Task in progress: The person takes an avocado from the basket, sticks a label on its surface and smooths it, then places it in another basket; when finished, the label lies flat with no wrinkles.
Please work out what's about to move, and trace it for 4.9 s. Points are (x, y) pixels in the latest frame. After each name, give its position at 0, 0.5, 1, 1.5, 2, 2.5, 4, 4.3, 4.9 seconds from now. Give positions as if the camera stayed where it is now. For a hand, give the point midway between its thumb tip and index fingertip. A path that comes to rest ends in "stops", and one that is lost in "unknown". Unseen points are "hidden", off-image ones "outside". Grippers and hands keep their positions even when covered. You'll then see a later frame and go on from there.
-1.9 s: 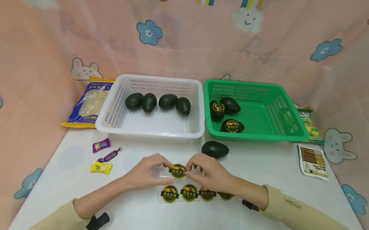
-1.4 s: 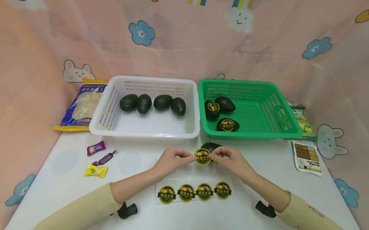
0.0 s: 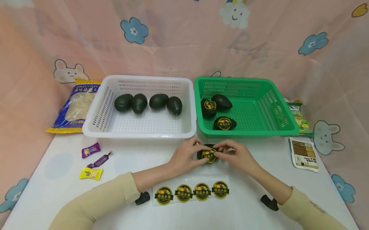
dark green avocado: (208, 153) (219, 159) (217, 115) (213, 121) stops
dark green avocado: (159, 101) (159, 101) (159, 101) (159, 101) (159, 101) (159, 101) (170, 123) (194, 161) (198, 162)
round black and gold label: (209, 155) (216, 160) (216, 114) (209, 120) stops
left hand: (211, 156) (220, 160) (221, 115) (206, 151) (163, 141) stops
right hand: (216, 151) (234, 135) (234, 136) (234, 135) (222, 139) (156, 97) (166, 124) (189, 161) (194, 164)

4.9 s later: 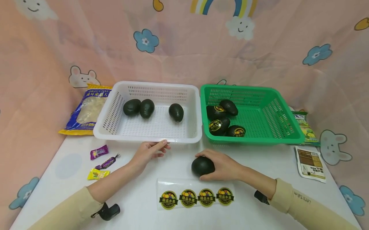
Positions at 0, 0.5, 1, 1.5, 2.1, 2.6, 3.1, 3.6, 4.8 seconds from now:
round black and gold label: (168, 199) (168, 199) (168, 199) (169, 195) (176, 188) (178, 190) (181, 188) (191, 177) (201, 163)
round black and gold label: (188, 198) (188, 198) (188, 198) (188, 195) (195, 193) (198, 199) (200, 192) (198, 204) (198, 204)
round black and gold label: (206, 197) (206, 197) (206, 197) (206, 195) (213, 198) (215, 204) stops
glossy label backing strip: (195, 194) (195, 194) (195, 194) (195, 192) (202, 192) (205, 197) (205, 192) (204, 199) (204, 199)
left hand: (169, 144) (176, 183) (172, 197) (173, 192) (178, 188) (180, 180) (181, 185) (183, 185) (202, 164)
right hand: (198, 168) (199, 163) (198, 164) (197, 163) (183, 183) (180, 187) (185, 188) (196, 176) (206, 163)

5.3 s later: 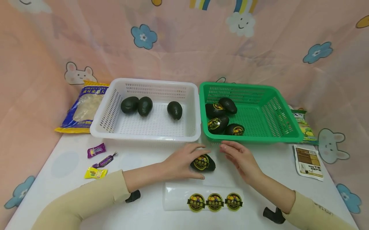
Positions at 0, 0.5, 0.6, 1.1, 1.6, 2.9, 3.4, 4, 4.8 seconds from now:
dark green avocado: (203, 163) (220, 158) (229, 137) (233, 124) (229, 127) stops
dark green avocado: (175, 110) (175, 110) (175, 110) (175, 110) (175, 110) (175, 110) (167, 116) (152, 131) (197, 140)
round black and gold label: (201, 162) (215, 155) (225, 134) (233, 130) (229, 130) stops
left hand: (208, 166) (223, 159) (232, 141) (239, 119) (206, 150) (168, 143) stops
right hand: (222, 145) (232, 140) (232, 141) (230, 141) (230, 141) (165, 90) (164, 110) (148, 130) (194, 139)

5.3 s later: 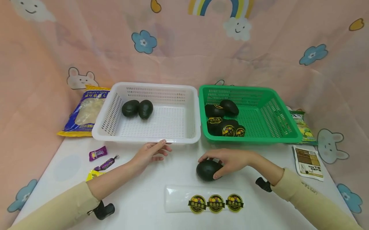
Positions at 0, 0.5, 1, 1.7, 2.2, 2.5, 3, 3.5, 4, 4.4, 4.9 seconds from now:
dark green avocado: (209, 170) (209, 169) (208, 165) (207, 162) (207, 162) (207, 162) (207, 162) (208, 163) (209, 164) (210, 166) (223, 142)
round black and gold label: (197, 204) (197, 204) (197, 204) (192, 191) (194, 184) (200, 175) (209, 165) (207, 165) (206, 164) (207, 167) (218, 141)
round black and gold label: (216, 203) (216, 203) (216, 203) (211, 192) (209, 197) (207, 200) stops
glossy label backing strip: (204, 199) (204, 199) (204, 199) (200, 189) (198, 192) stops
left hand: (169, 145) (172, 146) (196, 195) (189, 192) (190, 191) (196, 175) (202, 166) (209, 166) (212, 166) (212, 169) (226, 145)
right hand: (207, 170) (206, 170) (205, 166) (199, 184) (202, 181) (207, 171) (217, 162) (213, 166) (227, 150) (243, 141) (244, 142)

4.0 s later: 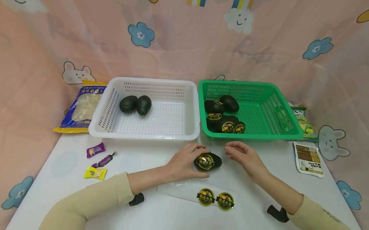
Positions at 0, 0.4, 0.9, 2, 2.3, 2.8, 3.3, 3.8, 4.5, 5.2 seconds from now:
dark green avocado: (208, 162) (209, 164) (222, 140) (234, 114) stops
dark green avocado: (144, 105) (144, 105) (144, 105) (144, 105) (144, 105) (144, 105) (144, 105) (144, 107) (186, 123) (209, 167)
round black and gold label: (205, 162) (206, 164) (217, 139) (232, 113) (235, 108) stops
left hand: (211, 164) (211, 166) (225, 142) (204, 150) (164, 149) (152, 142) (153, 143) (154, 141) (154, 141) (177, 160)
right hand: (226, 148) (243, 139) (244, 140) (243, 141) (243, 141) (181, 133) (142, 98) (141, 108) (180, 127) (206, 169)

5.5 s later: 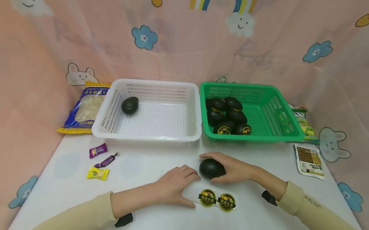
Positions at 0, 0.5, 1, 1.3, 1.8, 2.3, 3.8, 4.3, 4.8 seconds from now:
dark green avocado: (212, 169) (210, 167) (210, 167) (210, 167) (210, 167) (212, 166) (232, 117) (216, 121) (216, 121)
round black and gold label: (208, 197) (199, 189) (200, 190) (199, 188) (207, 170) (212, 168) (227, 114) (214, 125) (214, 125)
glossy label backing strip: (198, 192) (194, 187) (194, 187) (192, 186) stops
left hand: (199, 193) (188, 188) (188, 187) (188, 188) (201, 168) (204, 166) (231, 119) (223, 146) (157, 140)
right hand: (207, 170) (204, 183) (203, 184) (205, 183) (215, 166) (221, 166) (241, 139) (241, 139) (201, 151)

